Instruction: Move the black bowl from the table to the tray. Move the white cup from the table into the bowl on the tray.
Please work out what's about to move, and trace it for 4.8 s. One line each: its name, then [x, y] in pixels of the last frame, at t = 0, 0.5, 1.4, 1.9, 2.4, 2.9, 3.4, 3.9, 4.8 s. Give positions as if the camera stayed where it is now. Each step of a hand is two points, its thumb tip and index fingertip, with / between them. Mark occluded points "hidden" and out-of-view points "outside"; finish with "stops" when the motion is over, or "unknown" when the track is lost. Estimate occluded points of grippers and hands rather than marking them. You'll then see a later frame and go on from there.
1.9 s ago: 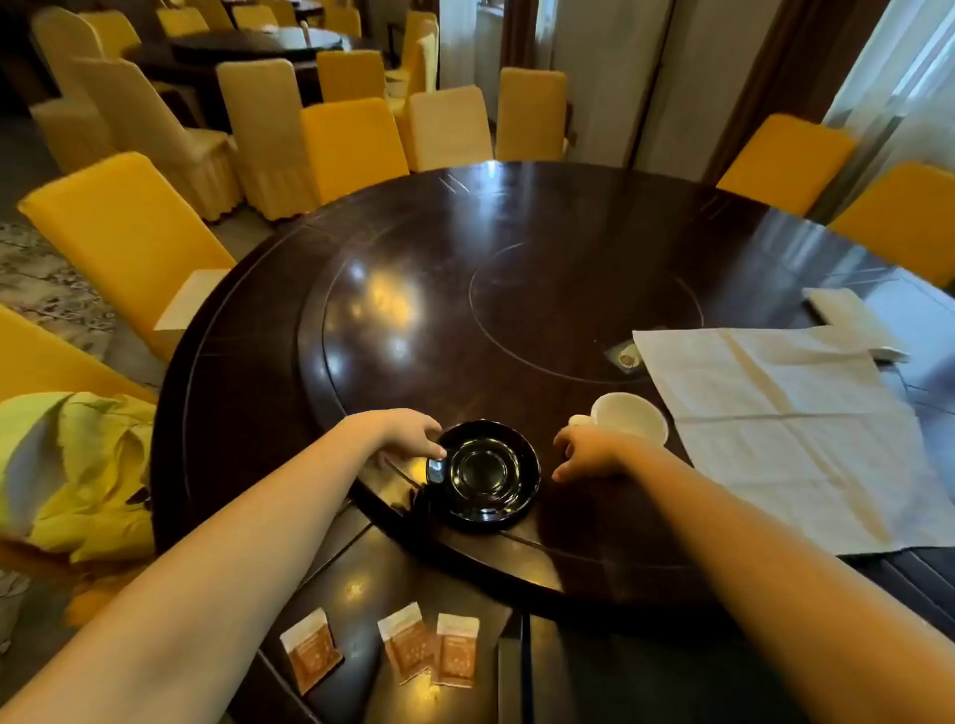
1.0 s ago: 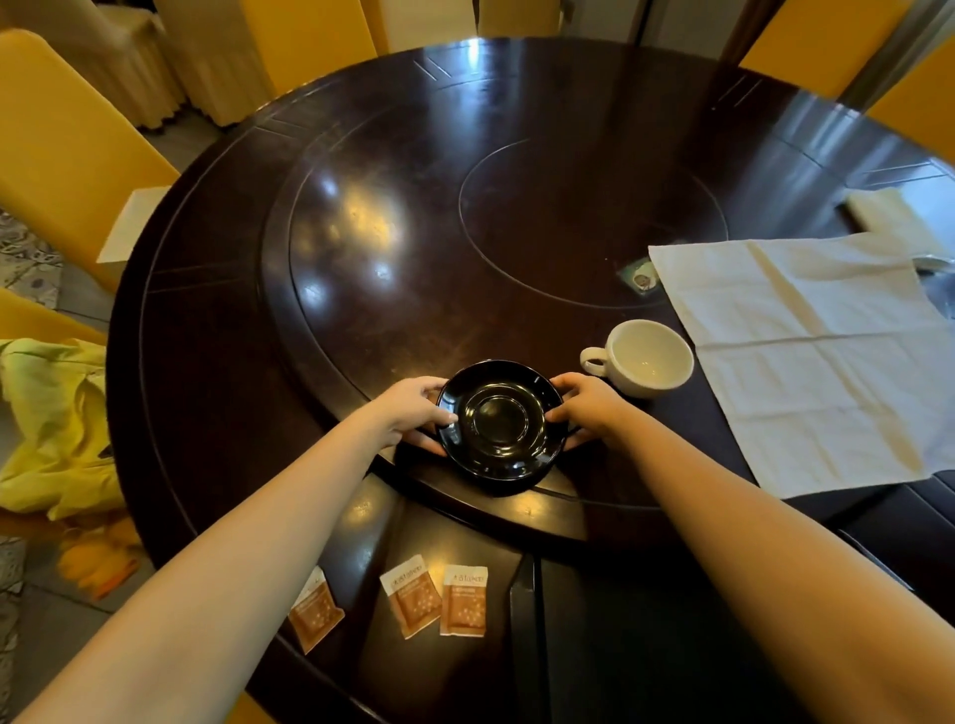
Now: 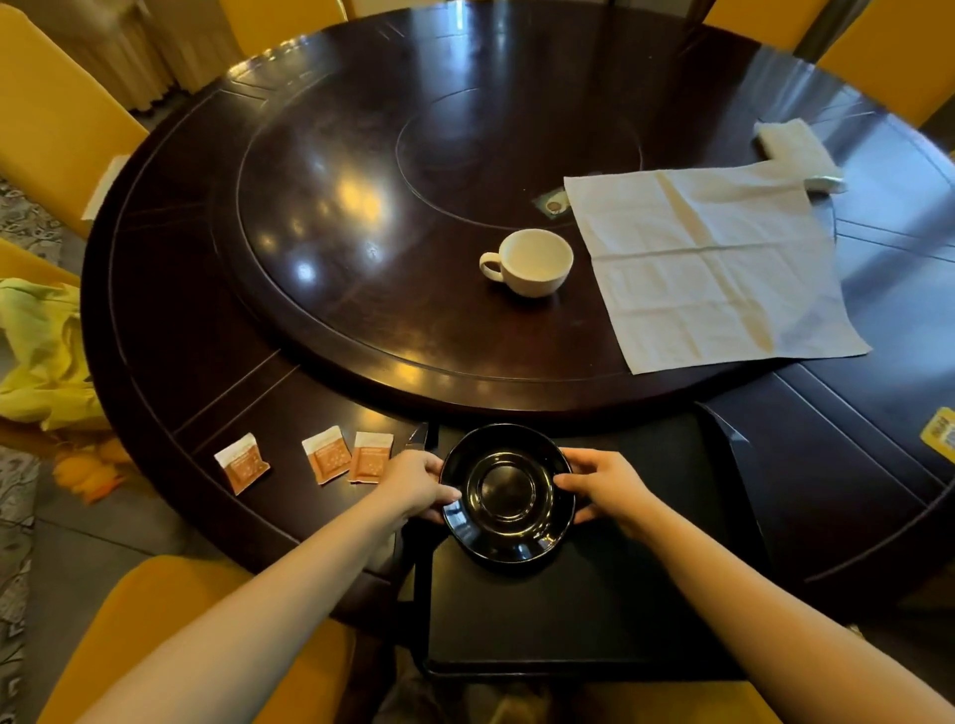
white cup: [534, 263] [534, 263] [534, 263] [534, 263] [534, 263] [534, 263] [536, 262] [539, 264] [529, 435]
left hand: [458, 497]/[455, 484] [466, 493]/[452, 470] [469, 495]/[455, 462] [472, 496]/[457, 468] [470, 376]/[471, 351] [491, 311]/[489, 240] [517, 290]/[515, 237] [520, 292]/[521, 243] [508, 482]/[503, 400]
right hand: [558, 482]/[549, 450] [560, 485]/[560, 455] [564, 481]/[563, 453] [566, 481]/[564, 458] [583, 397]/[583, 387] [551, 311]/[576, 264] [532, 297]/[562, 243] [538, 304]/[560, 249] [536, 491]/[550, 404]

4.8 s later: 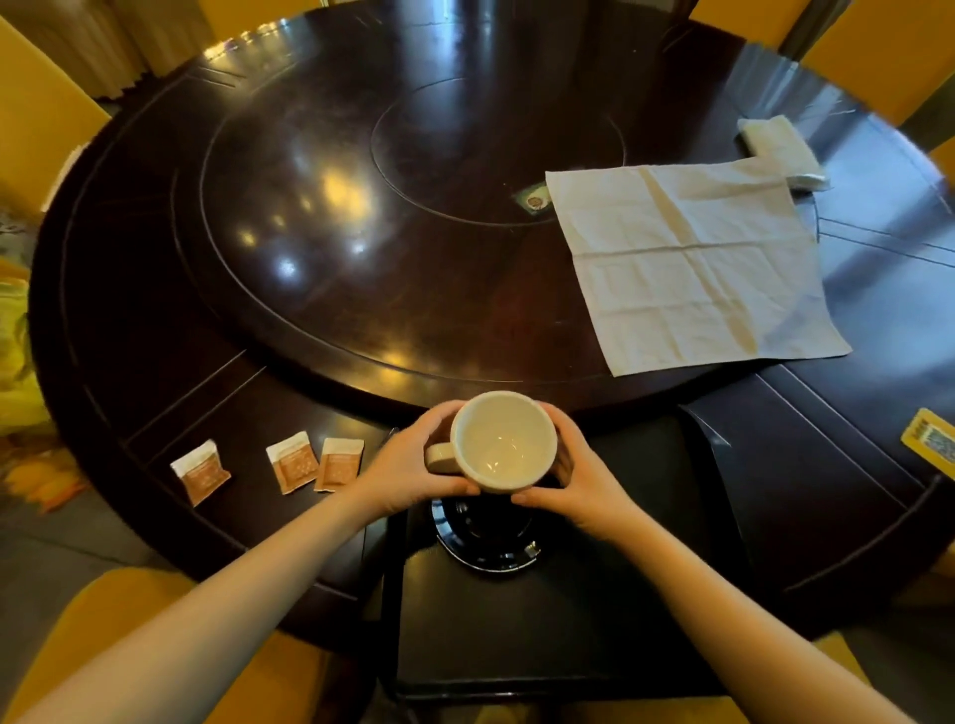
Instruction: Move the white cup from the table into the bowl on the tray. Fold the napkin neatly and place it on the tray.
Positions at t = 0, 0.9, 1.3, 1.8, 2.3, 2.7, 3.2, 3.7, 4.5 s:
white cup: [503, 442] [502, 486] stops
white cloth napkin: [691, 258] [691, 258] [691, 258] [691, 258] [691, 258] [691, 258] [691, 258] [664, 301] [615, 342]
left hand: [480, 493]/[476, 404] [475, 531]/[478, 447] [473, 531]/[481, 446] [436, 476]/[459, 410] [548, 352]/[550, 311] [619, 314]/[620, 284] [626, 353]/[614, 346] [586, 313]/[589, 312] [589, 301]/[592, 302]
right hand: [510, 502]/[526, 409] [504, 543]/[531, 454] [500, 545]/[532, 453] [528, 537]/[548, 435] [661, 409]/[653, 360] [666, 342]/[668, 322] [650, 348]/[649, 355] [600, 378]/[594, 368] [674, 318]/[661, 311]

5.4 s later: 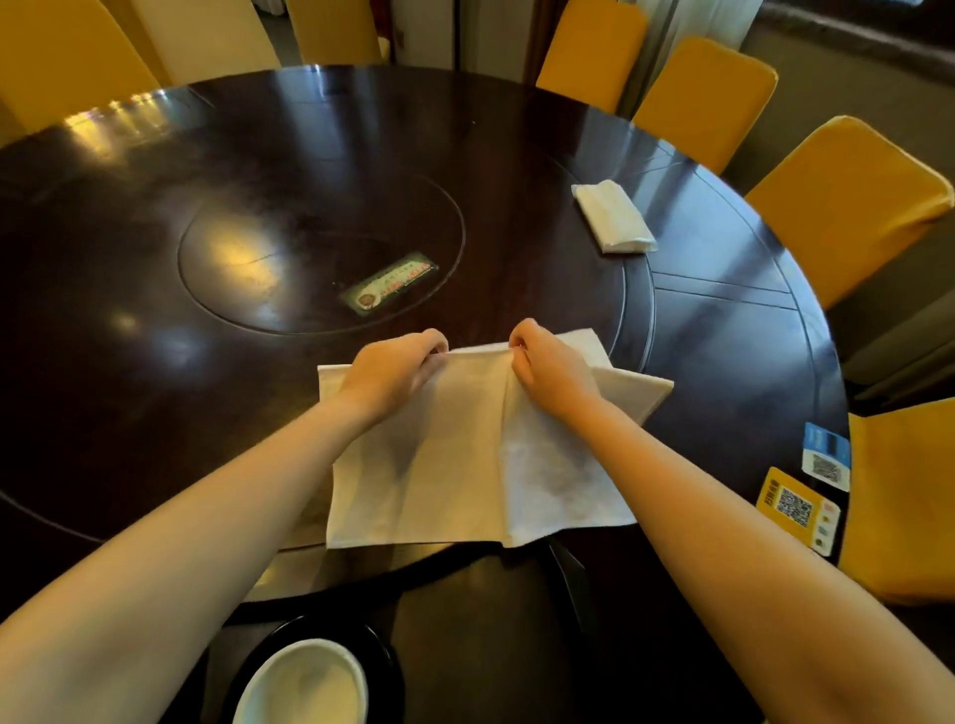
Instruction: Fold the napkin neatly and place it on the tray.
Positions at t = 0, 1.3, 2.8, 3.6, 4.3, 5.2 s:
white cloth napkin: [480, 440] [307, 339] [343, 430] [348, 424] [340, 420] [349, 428]
left hand: [443, 356]/[441, 354] [38, 293]/[68, 293] [315, 380]/[332, 362] [466, 325]/[462, 329] [474, 328]/[471, 331] [372, 378]/[369, 345]
right hand: [519, 348]/[515, 352] [479, 262]/[455, 265] [488, 381]/[493, 370] [503, 382]/[501, 379] [509, 385]/[512, 394] [409, 384]/[424, 354]

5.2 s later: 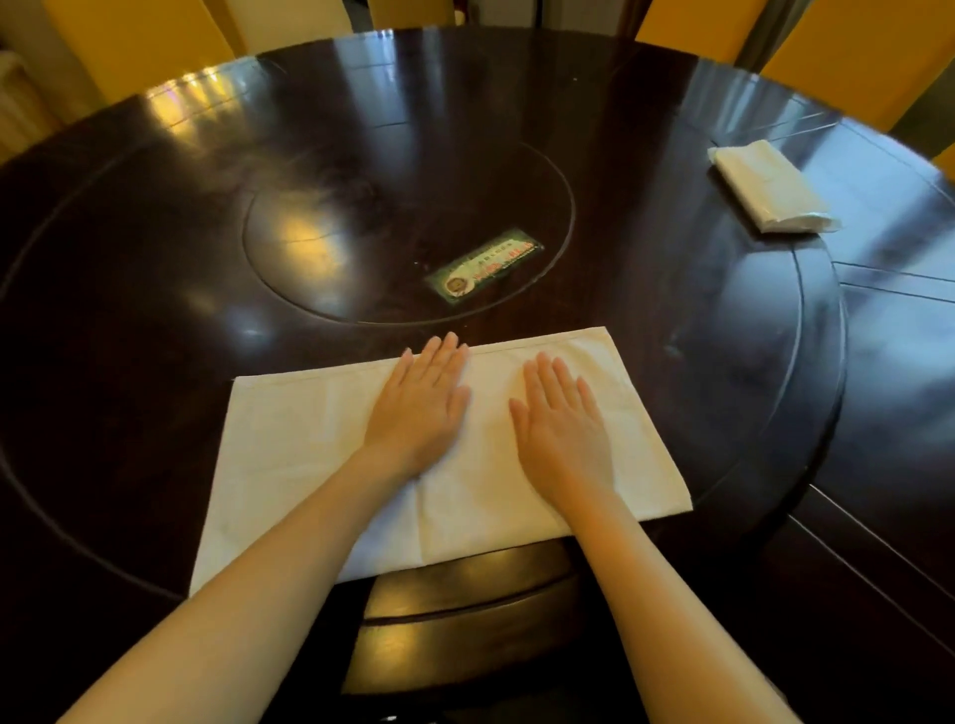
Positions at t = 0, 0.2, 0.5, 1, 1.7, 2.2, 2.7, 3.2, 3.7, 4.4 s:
white cloth napkin: [440, 452] [437, 453] [437, 453] [437, 453] [437, 453] [437, 453] [437, 458] [366, 454] [347, 463] [330, 466]
left hand: [464, 384]/[460, 341] [368, 386]/[352, 343] [307, 392]/[284, 352] [337, 467]/[311, 420] [315, 478]/[275, 434] [500, 468]/[469, 414] [503, 467]/[470, 414] [332, 365]/[369, 383] [275, 391]/[280, 384] [234, 389]/[251, 381]
right hand: [516, 397]/[533, 356] [517, 402]/[533, 358] [517, 402]/[533, 357] [363, 472]/[375, 415] [581, 443]/[608, 390] [671, 481]/[691, 468] [671, 469]/[672, 483] [336, 502]/[337, 528] [227, 558]/[242, 561] [183, 582]/[200, 574]

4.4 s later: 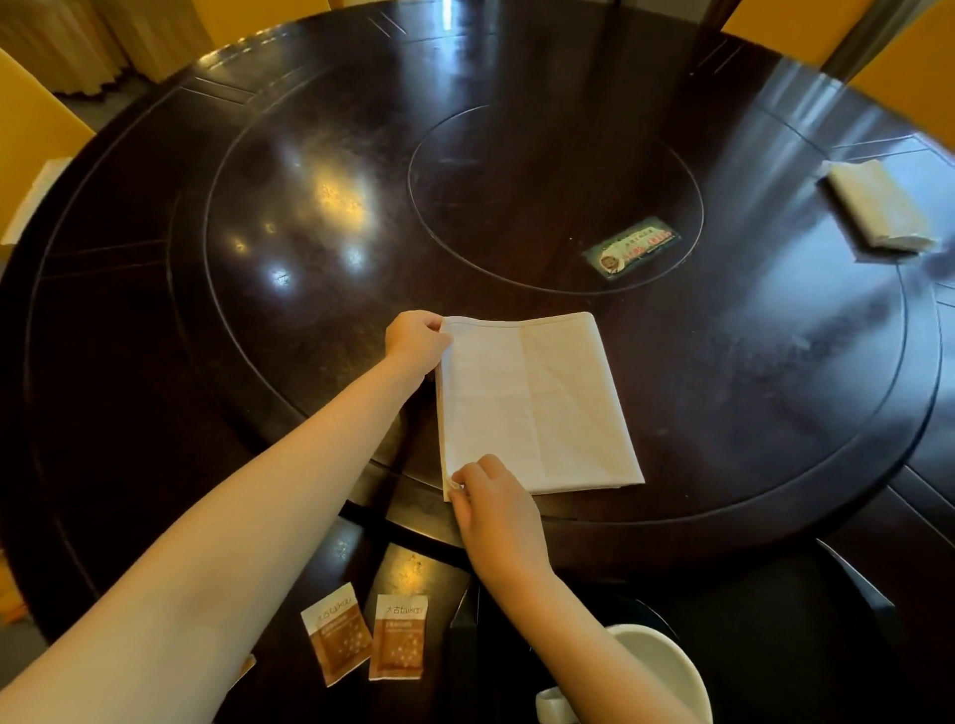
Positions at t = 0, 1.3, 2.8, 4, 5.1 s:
white cloth napkin: [533, 403] [526, 406] [529, 403] [515, 397] [483, 404]
left hand: [444, 332]/[453, 327] [508, 387]/[480, 346] [603, 364]/[596, 367] [523, 287]/[507, 296] [435, 327]/[438, 323]
right hand: [451, 476]/[451, 473] [563, 388]/[584, 347] [627, 457]/[628, 473] [541, 431]/[543, 439] [443, 495]/[454, 490]

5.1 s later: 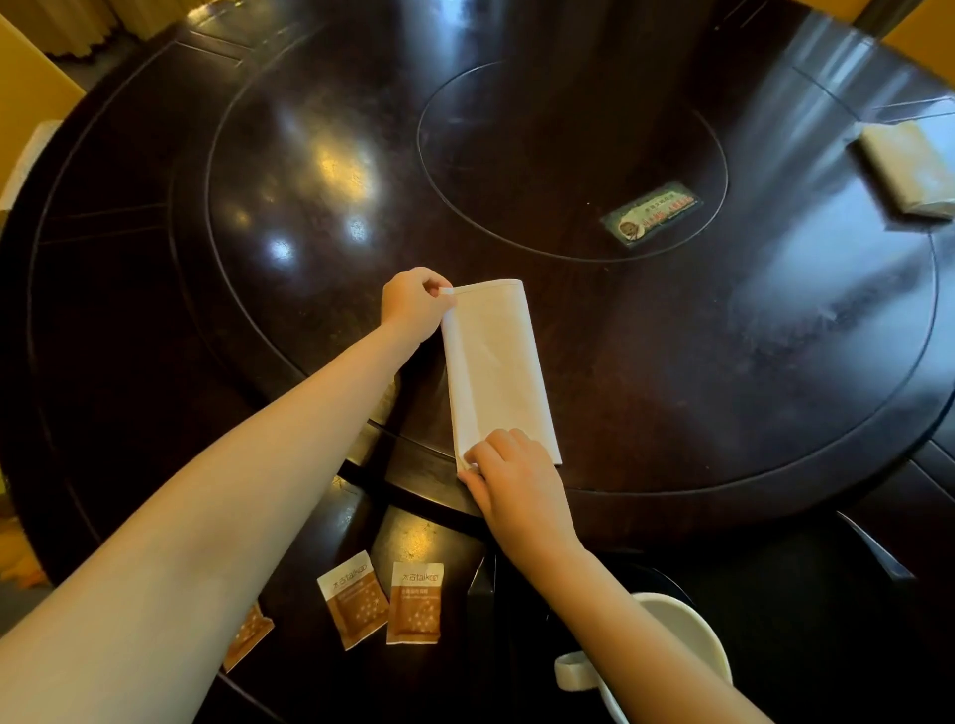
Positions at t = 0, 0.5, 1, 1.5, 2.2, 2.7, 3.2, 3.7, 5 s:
white cloth napkin: [498, 373] [495, 377] [495, 377] [495, 377] [495, 377] [495, 377] [495, 377] [495, 377] [894, 657]
left hand: [447, 294]/[451, 291] [515, 395]/[489, 348] [496, 407]/[462, 361] [519, 418]/[470, 366] [540, 498]/[569, 432] [543, 541]/[562, 453] [455, 363]/[422, 332] [460, 373]/[457, 360] [782, 513]/[784, 491]
right hand: [459, 464]/[469, 460] [530, 359]/[522, 321] [500, 385]/[497, 338] [470, 346]/[441, 312] [451, 342]/[420, 310] [450, 309]/[436, 272] [556, 327]/[554, 338] [525, 403]/[531, 410] outside

